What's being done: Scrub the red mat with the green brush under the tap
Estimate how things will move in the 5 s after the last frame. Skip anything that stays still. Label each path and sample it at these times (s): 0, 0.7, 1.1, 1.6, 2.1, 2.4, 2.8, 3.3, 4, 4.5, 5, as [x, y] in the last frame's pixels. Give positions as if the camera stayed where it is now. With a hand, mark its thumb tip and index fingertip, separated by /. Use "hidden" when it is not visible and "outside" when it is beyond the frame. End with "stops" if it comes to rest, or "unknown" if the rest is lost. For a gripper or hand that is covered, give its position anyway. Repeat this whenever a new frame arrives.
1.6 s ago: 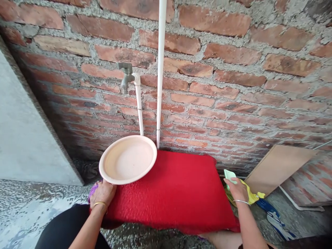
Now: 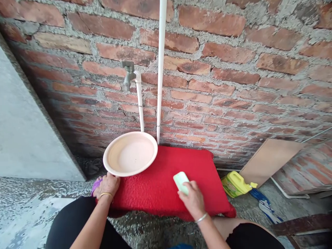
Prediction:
light green scrub brush: [182, 183] [159, 197] [237, 199] [148, 187] [219, 182] [148, 193] [222, 188] [146, 189] [199, 174] [183, 177] [179, 179]
right hand: [182, 192]/[181, 186] [161, 208]/[160, 201] [228, 198]/[230, 198] [149, 198]/[150, 190] [213, 184]/[215, 183] [149, 205]/[149, 197] [218, 192]/[221, 191] [148, 202]/[146, 194] [197, 181]/[198, 178] [182, 185]/[182, 181] [179, 188]/[179, 184]

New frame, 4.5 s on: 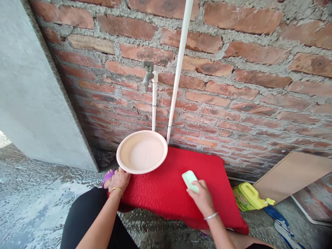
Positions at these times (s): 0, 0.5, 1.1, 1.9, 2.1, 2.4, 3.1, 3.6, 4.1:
light green scrub brush: [191, 181] [187, 183] [228, 185] [198, 171] [235, 186] [174, 184] [224, 180] [187, 168] [197, 171]
right hand: [189, 190]/[190, 186] [187, 193]/[187, 188] [223, 187]/[226, 188] [196, 179]/[197, 176] [229, 186]/[232, 187] [177, 195]/[176, 189] [218, 183]/[220, 183] [186, 176]/[187, 172] [195, 177]/[197, 175]

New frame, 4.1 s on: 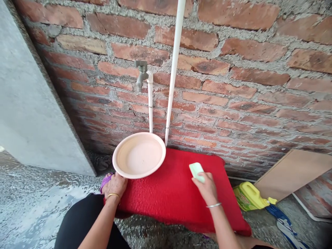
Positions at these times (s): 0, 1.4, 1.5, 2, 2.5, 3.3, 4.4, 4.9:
light green scrub brush: [197, 172] [213, 170] [228, 176] [175, 165] [203, 164] [208, 160] [173, 169] [205, 172]
right hand: [195, 179]/[197, 177] [209, 174]/[210, 173] [221, 176]/[223, 176] [175, 172]/[176, 168] [200, 169]/[202, 167] [204, 164]/[206, 164] [172, 175]/[173, 171] [201, 179]/[202, 177]

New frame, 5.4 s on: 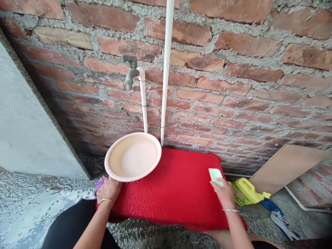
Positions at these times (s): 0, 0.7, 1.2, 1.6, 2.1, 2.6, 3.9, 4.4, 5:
light green scrub brush: [216, 177] [193, 181] [166, 198] [226, 199] [208, 206] [183, 198] [173, 180] [172, 173] [169, 165]
right hand: [211, 181]/[212, 180] [191, 190]/[192, 186] [170, 210]/[169, 202] [220, 203]/[222, 202] [207, 216]/[206, 211] [184, 211]/[184, 206] [170, 188]/[171, 184] [169, 179]/[170, 177] [166, 171]/[169, 170]

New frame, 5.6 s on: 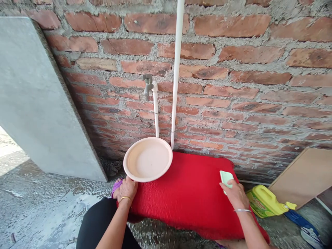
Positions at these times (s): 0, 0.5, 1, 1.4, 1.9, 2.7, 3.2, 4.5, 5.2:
light green scrub brush: [227, 179] [186, 188] [237, 189] [196, 194] [185, 203] [181, 194] [206, 181] [216, 171] [222, 165]
right hand: [223, 180]/[225, 184] [189, 196]/[187, 189] [232, 192]/[234, 189] [199, 202]/[197, 196] [189, 212]/[188, 206] [185, 203]/[182, 196] [204, 187]/[205, 183] [211, 172]/[214, 169] [218, 166]/[221, 165]

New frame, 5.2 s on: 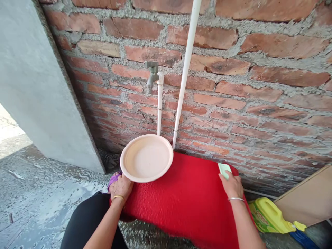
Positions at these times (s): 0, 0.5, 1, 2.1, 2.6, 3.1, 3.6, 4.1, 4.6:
light green scrub brush: [225, 172] [205, 183] [196, 184] [205, 185] [230, 189] [194, 186] [179, 191] [215, 186] [210, 186]
right hand: [221, 173]/[224, 171] [203, 187]/[204, 183] [196, 191]/[195, 184] [201, 191]/[202, 185] [222, 189]/[225, 186] [193, 194]/[193, 187] [180, 197]/[179, 190] [208, 189]/[211, 184] [206, 190]/[207, 186]

